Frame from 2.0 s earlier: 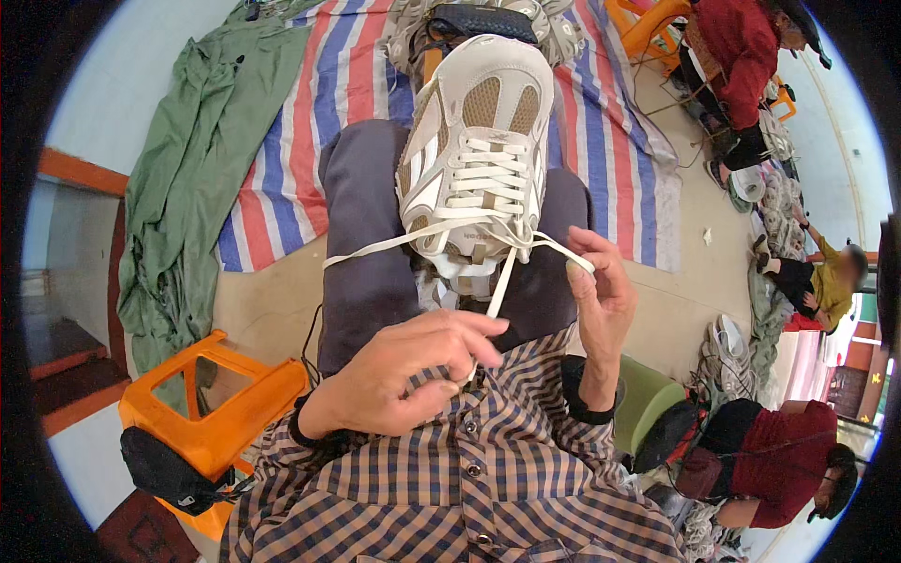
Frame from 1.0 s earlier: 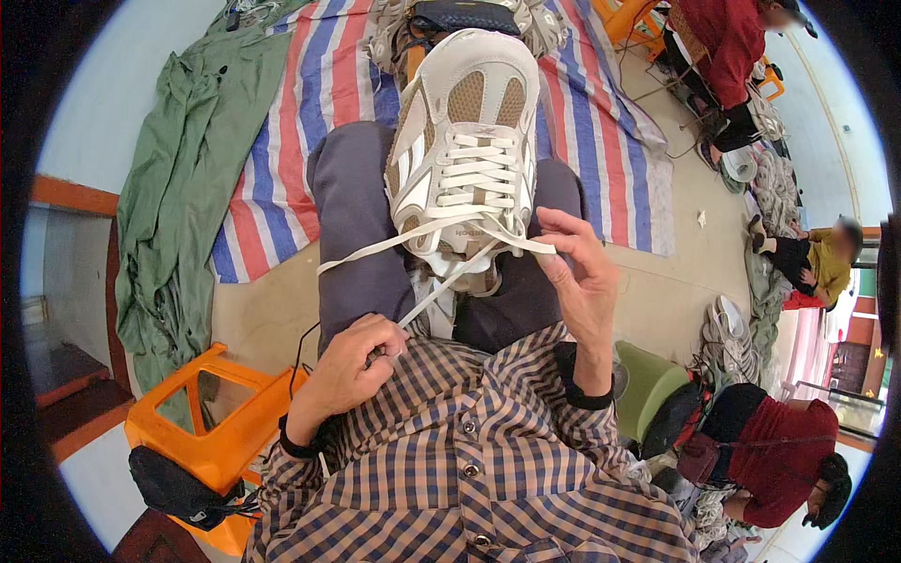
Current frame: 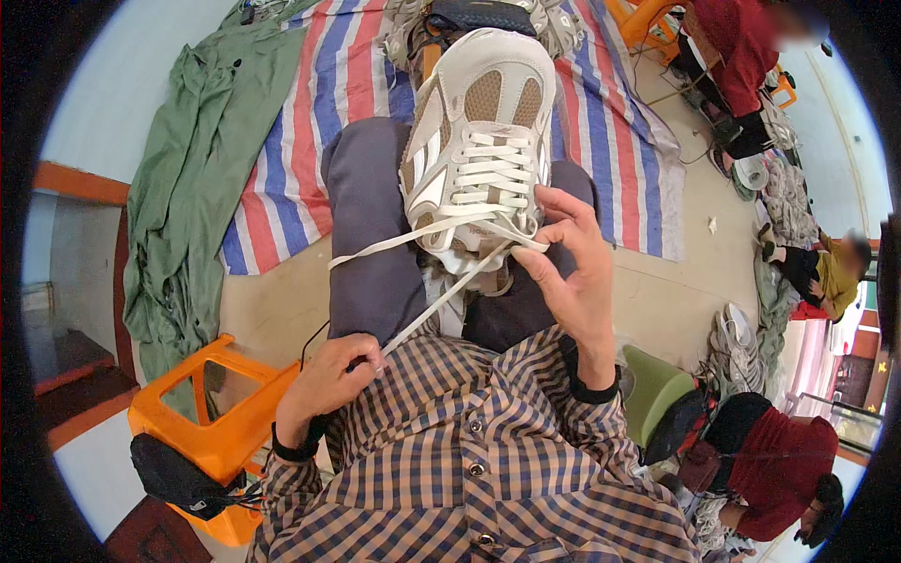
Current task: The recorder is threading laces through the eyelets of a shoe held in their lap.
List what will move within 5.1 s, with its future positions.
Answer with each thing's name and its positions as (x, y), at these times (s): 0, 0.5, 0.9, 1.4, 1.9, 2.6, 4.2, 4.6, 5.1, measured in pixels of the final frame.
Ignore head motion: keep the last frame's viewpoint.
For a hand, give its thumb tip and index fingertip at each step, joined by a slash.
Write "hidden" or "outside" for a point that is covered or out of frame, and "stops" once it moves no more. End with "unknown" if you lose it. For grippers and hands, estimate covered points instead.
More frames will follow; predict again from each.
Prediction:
left hand: (373, 365)/(370, 366) (354, 356)/(352, 364) (371, 281)/(370, 266) (421, 252)/(413, 226) (438, 285)/(435, 264) (468, 304)/(470, 268) (415, 295)/(421, 316) (395, 294)/(403, 287) (405, 251)/(403, 227)
right hand: (521, 251)/(535, 245) (518, 246)/(531, 230) (519, 246)/(540, 221) (532, 243)/(543, 236) (525, 237)/(537, 228) (529, 251)/(543, 221) (532, 237)/(537, 227) (536, 235)/(545, 222) (546, 234)/(555, 213)

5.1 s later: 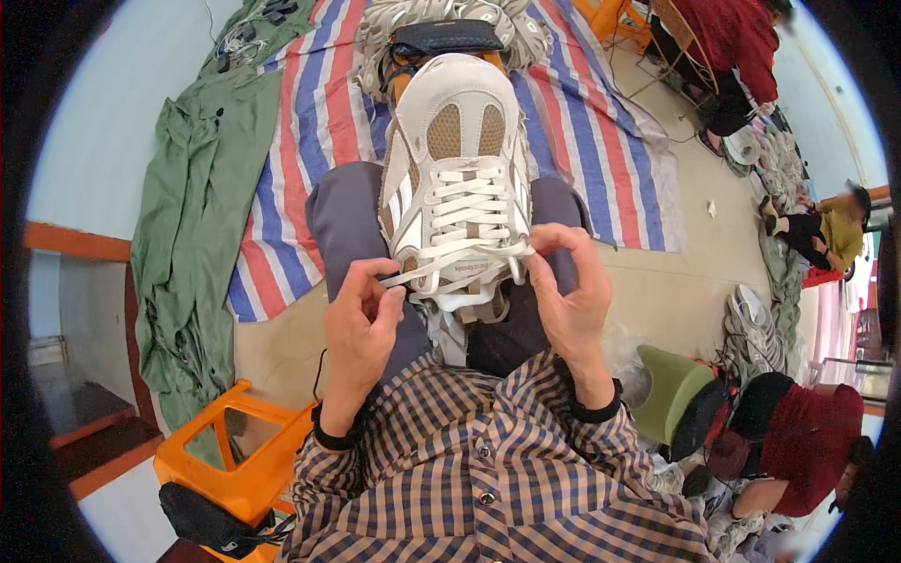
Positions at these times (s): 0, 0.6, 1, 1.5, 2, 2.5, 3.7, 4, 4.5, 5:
white flat shoelace: (469, 228) (470, 233) (472, 230) (443, 230) (437, 220) (425, 211) (467, 231) (469, 224) (467, 228) (439, 220)
left hand: (398, 291)/(393, 268) (399, 320)/(394, 314) (408, 379)/(409, 369) (408, 381)/(399, 374) (408, 362)/(398, 358) (342, 307)/(343, 303) (426, 317)/(426, 307) (401, 284)/(402, 271) (406, 280)/(405, 278) (387, 266)/(388, 261)
right hand: (533, 257)/(539, 235) (550, 273)/(547, 257) (478, 339)/(464, 330) (421, 357)/(403, 355) (450, 348)/(441, 342) (501, 315)/(489, 303) (471, 323)/(466, 272) (457, 322)/(455, 260) (455, 320)/(453, 262) (428, 314)/(427, 256)

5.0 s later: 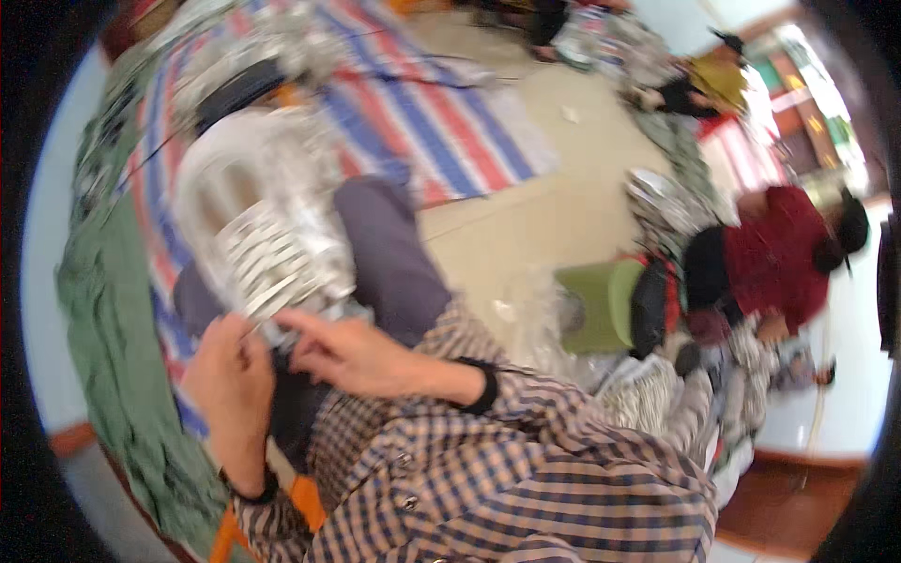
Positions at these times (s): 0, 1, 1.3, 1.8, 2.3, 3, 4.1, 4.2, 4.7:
white and tan sneaker upper: (260, 225) (268, 214) (270, 214) (267, 214) (269, 211) (274, 224) (257, 236) stops
white flat shoelace: (272, 274) (265, 267) (264, 267) (260, 270) (262, 266) (292, 271) stops
left hand: (248, 336)/(248, 332) (239, 332)/(236, 337) (246, 325)/(245, 332) (268, 341)/(249, 327) (246, 341)/(231, 320) (280, 341)/(260, 323) (269, 335)/(253, 326) (272, 337)/(253, 324) (292, 333)/(265, 310)
right hand: (306, 359)/(280, 310) (301, 350)/(273, 312) (298, 348)/(270, 310) (301, 347)/(273, 307) (289, 340)/(258, 311) (334, 353)/(338, 361) (380, 335)/(369, 345) (441, 289)/(410, 289) (567, 260)/(563, 288)

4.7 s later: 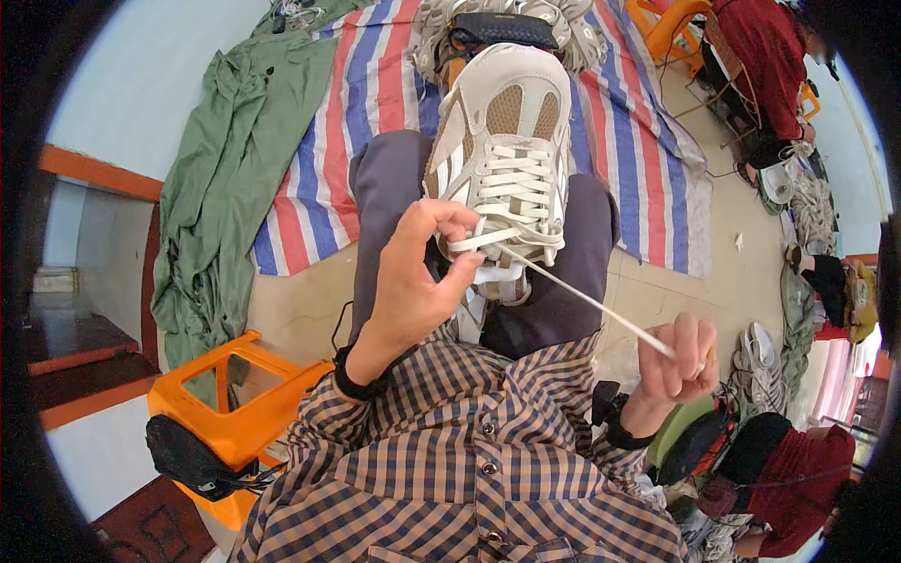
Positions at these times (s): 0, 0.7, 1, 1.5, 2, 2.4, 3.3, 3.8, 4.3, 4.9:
white and tan sneaker upper: (504, 158) (502, 158) (501, 156) (502, 156) (503, 159) (555, 205) (583, 228) (588, 237) (586, 246) (592, 254)
white flat shoelace: (512, 207) (510, 204) (507, 203) (507, 206) (504, 209) (539, 268) hidden hidden hidden hidden
white and tan sneaker upper: hidden hidden hidden hidden hidden (495, 118) (509, 121) (505, 131) (505, 147) (506, 159)
left hand: (467, 255)/(465, 220) (457, 242)/(443, 213) (448, 229)/(447, 219) (474, 254)/(463, 212) (470, 251)/(431, 163) (506, 309)/(486, 221) (494, 235)/(487, 154) (458, 179)/(460, 125) (444, 172)/(452, 122) (457, 187)/(465, 136)
right hand: (717, 352)/(697, 370) (640, 355)/(621, 368) (580, 336)/(568, 349) (611, 309)/(594, 314) (614, 270)/(600, 268) (477, 250)/(470, 228) (498, 237)/(477, 170) (530, 219)/(493, 159) (557, 257)/(572, 235) (587, 318)/(584, 279)

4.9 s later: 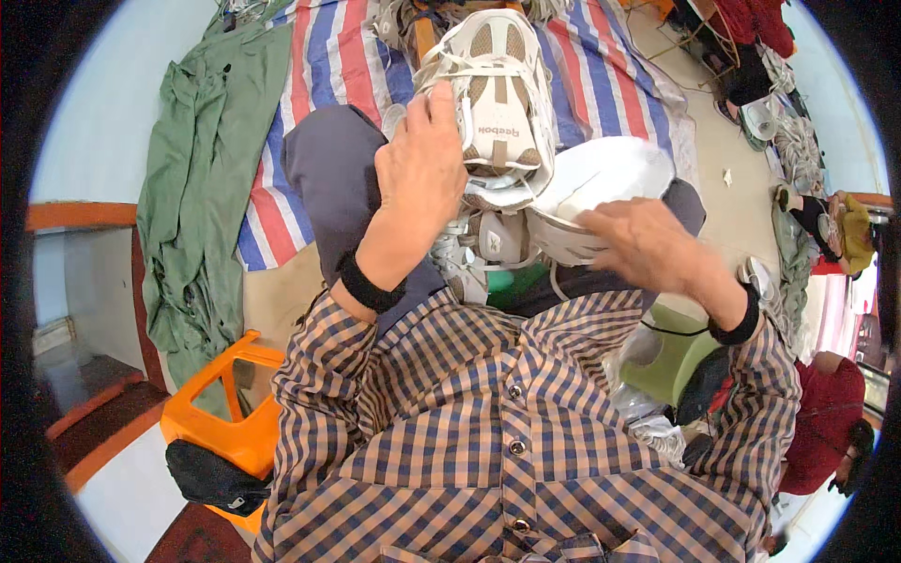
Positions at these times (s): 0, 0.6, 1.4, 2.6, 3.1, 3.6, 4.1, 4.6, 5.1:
white and tan sneaker upper: (591, 197) (560, 207) hidden hidden hidden hidden hidden hidden hidden
white and tan sneaker upper: (496, 104) (499, 100) (494, 103) (508, 99) (517, 84) (524, 91) (528, 94) (516, 99) (507, 93)
white flat shoelace: (487, 68) (491, 72) (488, 85) (502, 98) (507, 79) (520, 79) (516, 81) (510, 84) (501, 79)
left hand: (442, 144)/(444, 89) (437, 153)/(439, 92) (453, 164)/(410, 130) (457, 204)/(425, 123) (449, 202)/(415, 124) (432, 181)/(391, 110) (441, 171)/(438, 114) (463, 196)/(445, 125) (438, 154)/(438, 103)
right hand: (594, 263)/(586, 223) (556, 283)/(543, 271) (524, 200)/(555, 145) (555, 188)/(561, 144) (543, 186)/(546, 131) (527, 163)/(541, 114) (534, 168)/(537, 129) (568, 169)/(565, 124) (564, 161)/(567, 120)

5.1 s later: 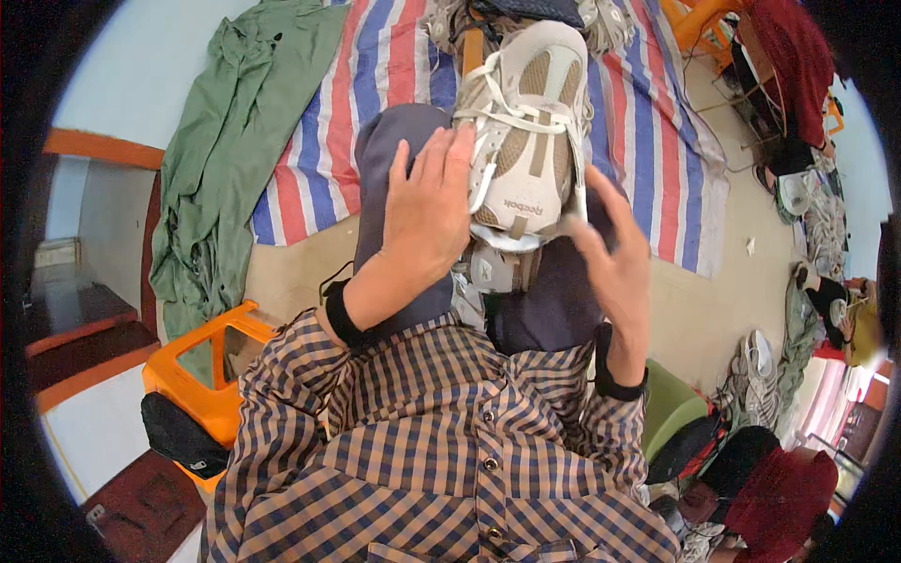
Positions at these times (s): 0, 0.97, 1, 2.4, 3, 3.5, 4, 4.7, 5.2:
white and tan sneaker upper: (529, 138) (527, 127) (524, 128) (525, 140) (533, 136) (522, 140) (509, 140) (526, 140) (529, 137)
white flat shoelace: (527, 121) (496, 106) (494, 107) (528, 136) (537, 128) (525, 130) (512, 134) (527, 132) (532, 133)
left hand: (455, 180)/(464, 127) (475, 195)/(476, 137) (475, 195)/(475, 137) (452, 139)/(455, 126) (410, 140)/(413, 138) (373, 216)/(381, 206) (328, 234)/(335, 238) (423, 217)/(400, 156) (465, 180)/(464, 121)
right hand: (582, 213)/(595, 170) (503, 133)/(517, 118) (503, 145)/(516, 132) (604, 225)/(613, 199) (589, 222)/(587, 210) (611, 263)/(608, 252) (607, 284)/(601, 278) (565, 222)/(590, 179) (572, 212)/(590, 159)

